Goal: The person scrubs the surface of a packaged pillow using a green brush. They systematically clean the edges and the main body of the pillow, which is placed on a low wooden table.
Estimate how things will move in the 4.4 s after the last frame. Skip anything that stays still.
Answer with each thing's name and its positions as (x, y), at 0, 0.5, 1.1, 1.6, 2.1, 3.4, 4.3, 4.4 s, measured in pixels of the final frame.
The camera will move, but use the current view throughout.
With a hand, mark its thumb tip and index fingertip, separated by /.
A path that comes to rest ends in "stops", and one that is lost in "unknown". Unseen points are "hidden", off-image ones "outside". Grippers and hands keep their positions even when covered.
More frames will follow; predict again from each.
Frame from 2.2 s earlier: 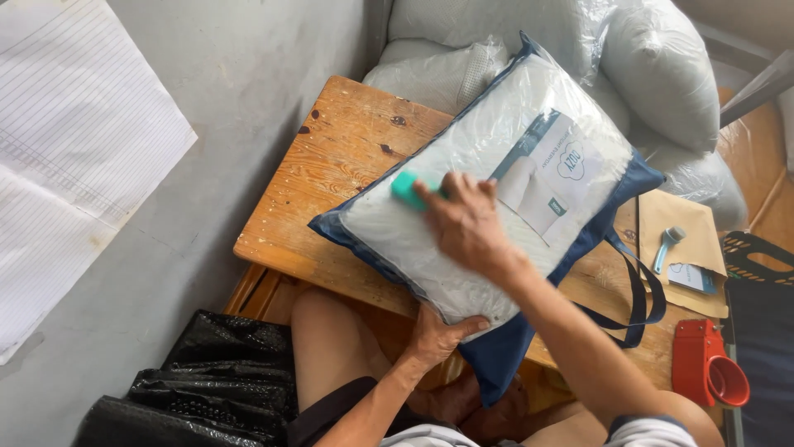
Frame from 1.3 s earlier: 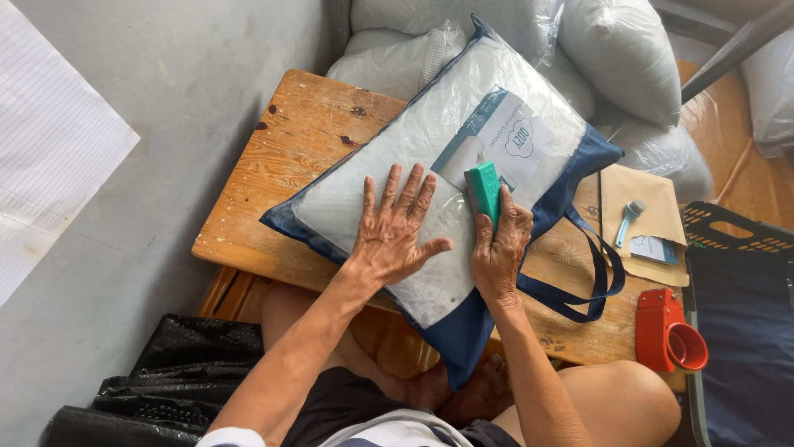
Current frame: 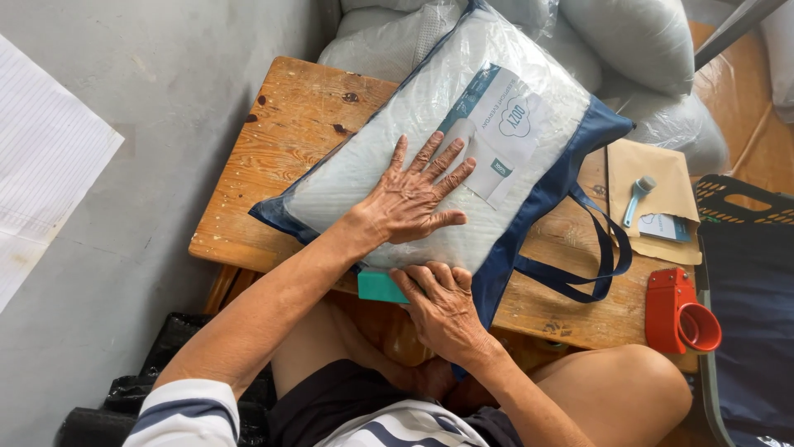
green scrub brush: (387, 287) (476, 165) (407, 307) (423, 318) (460, 228) (416, 307) (421, 353) (385, 310)
left hand: (469, 209)/(477, 155) (447, 122)/(460, 116) (543, 208)/(561, 160) (490, 201)/(503, 162) (447, 157)/(459, 134) (329, 235)/(279, 223) (339, 229)/(349, 238) (338, 230)/(350, 240)
right hand: (399, 301)/(390, 273) (480, 192)/(490, 159) (435, 322)/(410, 295) (438, 319)/(429, 290) (467, 246)/(472, 215) (437, 319)/(418, 278) (433, 338)/(419, 334) (409, 310)/(393, 307)

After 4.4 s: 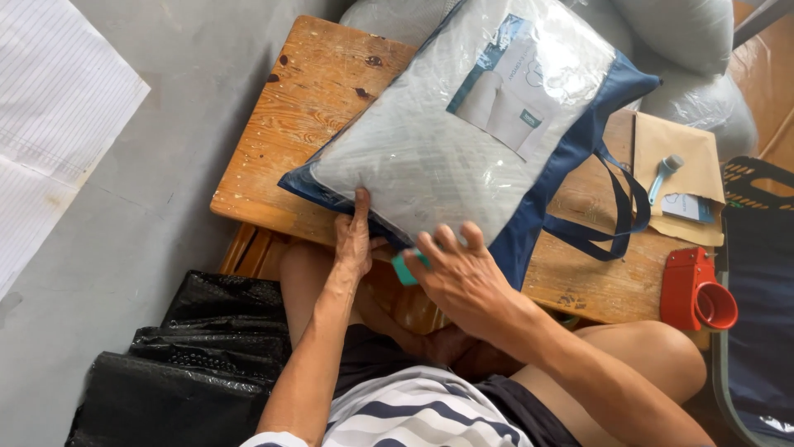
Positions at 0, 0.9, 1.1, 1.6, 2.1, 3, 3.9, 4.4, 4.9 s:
green scrub brush: (411, 267) (487, 278) (516, 318) (461, 264) (472, 272) (539, 333) (542, 216) (406, 224) (519, 189)
pillow in clear and navy carry bag: (469, 139) (476, 137) (473, 133) (470, 135) (460, 133) (460, 138) (481, 126) stops
left hand: (363, 189)/(372, 202) (384, 188)/(388, 208) (386, 193)/(391, 211) (421, 233)/(430, 242) (458, 281)/(470, 280) (479, 278)/(497, 299) (334, 133)/(304, 118) (353, 180)/(333, 170) (474, 148)/(459, 90)
right hand: (434, 269)/(419, 265) (516, 281)/(491, 266) (544, 329)/(515, 295) (482, 280)/(459, 256) (490, 291)/(473, 268) (535, 355)/(555, 314) (534, 234)/(568, 200) (416, 253)/(423, 213) (504, 207)/(538, 175)

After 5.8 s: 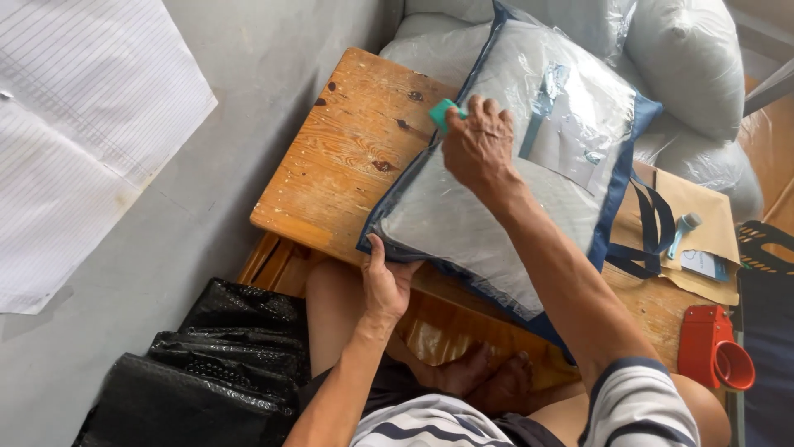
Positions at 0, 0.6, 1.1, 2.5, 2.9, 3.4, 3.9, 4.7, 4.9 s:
green scrub brush: (447, 117) (384, 202) (382, 227) (399, 252) (469, 221) (409, 260) (513, 207) (455, 289) (493, 251)
left hand: (370, 228)/(389, 218) (358, 233)/(381, 218) (350, 248)/(388, 232) (371, 249)/(405, 242) (379, 243)/(410, 243) (342, 256)/(403, 256) (432, 262)/(440, 269) (417, 261)/(429, 272) (421, 265)/(428, 279)
right hand: (445, 149)/(446, 131) (395, 220)/(391, 196) (379, 256)/(385, 222) (406, 274)/(413, 242) (470, 245)/(481, 215) (415, 282)/(421, 253) (506, 231)/(529, 204) (464, 305)/(466, 275) (498, 275)/(506, 237)

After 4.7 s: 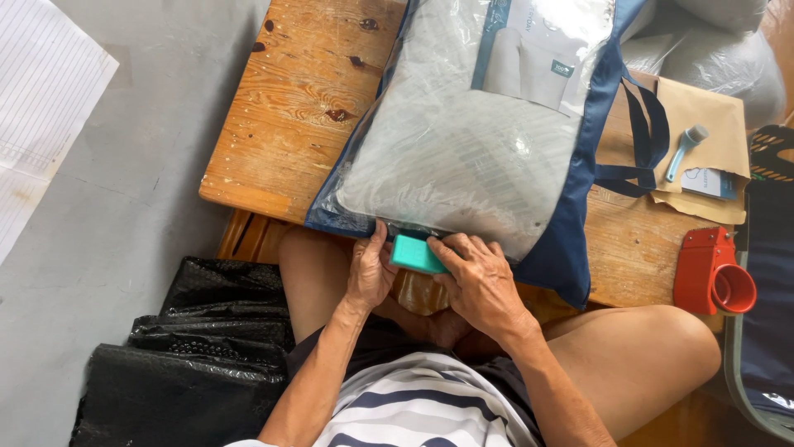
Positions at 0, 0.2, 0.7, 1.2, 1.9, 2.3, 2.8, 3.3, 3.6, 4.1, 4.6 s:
green scrub brush: (419, 255) (454, 210) (395, 203) (400, 271) (473, 211) (453, 242) (426, 227) (556, 267) (558, 121) (480, 243) (522, 299)
left hand: (384, 224)/(398, 235) (390, 228)/(399, 241) (368, 224)/(381, 247) (367, 212)/(381, 242) (420, 226)/(439, 226) (414, 229)/(434, 224) (409, 233)/(420, 252) (414, 235)/(437, 248) (445, 244)/(458, 258) (442, 244)/(463, 247) (456, 250)/(442, 278)
right hand: (431, 270)/(430, 238) (462, 236)/(467, 192) (409, 218)/(402, 189) (422, 284)/(409, 255) (481, 231)/(489, 203) (462, 260)/(466, 232) (438, 250)/(432, 222) (541, 279)/(591, 259) (560, 160)/(594, 114) (488, 261)/(490, 237) (519, 315)/(539, 289)

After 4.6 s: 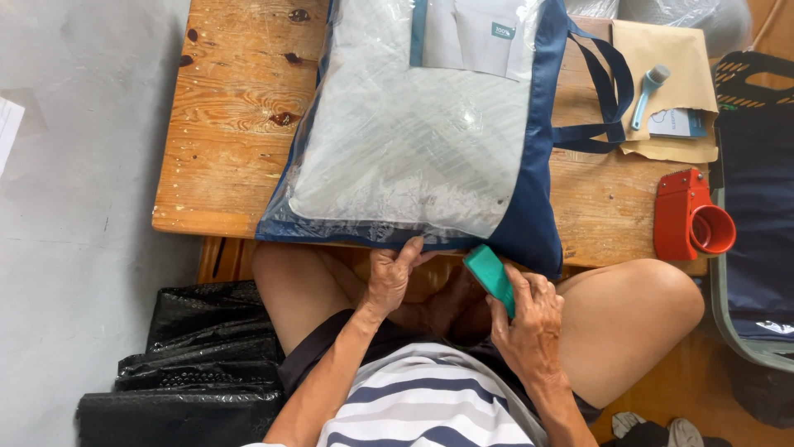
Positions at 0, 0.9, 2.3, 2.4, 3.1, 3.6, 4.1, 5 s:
green scrub brush: (491, 278) (501, 207) (325, 219) (312, 191) (299, 71) (283, 169) (271, 216) (300, 241)
pillow in clear and navy carry bag: (422, 92) (422, 87) (416, 86) (415, 82) (417, 83) (403, 77) (407, 96) (419, 95)
left hand: (419, 240)/(410, 270) (407, 242)/(415, 238) (355, 213)/(332, 197) (356, 214)/(327, 196) (286, 231)/(312, 225) (276, 230)/(303, 211) (216, 260)/(266, 205) (258, 250)/(321, 214)
right hand: (492, 294)/(506, 265) (505, 229)/(510, 204) (348, 233)/(314, 207) (342, 206)/(307, 180) (319, 78)/(324, 80) (313, 173)/(316, 160) (284, 244)/(270, 202) (319, 262)/(309, 229)

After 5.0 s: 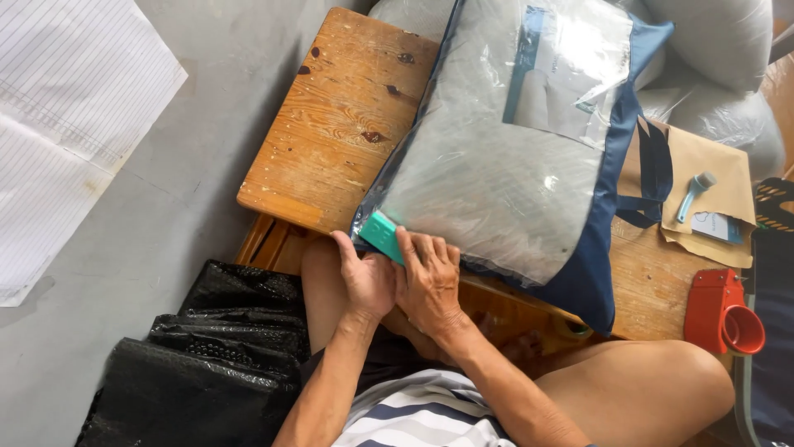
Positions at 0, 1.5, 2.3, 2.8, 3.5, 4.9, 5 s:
green scrub brush: (385, 237) (506, 258) (569, 168) (557, 262) (650, 280) (621, 274) (576, 300)
pillow in clear and navy carry bag: (515, 143) (513, 140) (511, 139) (515, 142) (475, 152) (514, 147) (524, 138)
left hand: (339, 237)/(394, 222) (424, 239)/(481, 252) (493, 253)/(492, 260) (493, 239)/(512, 249) (399, 229)/(392, 257) (485, 248)/(455, 157) (453, 222)/(428, 133)
right hand: (394, 261)/(396, 229) (507, 280)/(515, 251) (576, 202)/(583, 161) (565, 278)/(568, 252) (624, 300)/(679, 274) (609, 285)/(615, 275) (570, 311)/(581, 294)

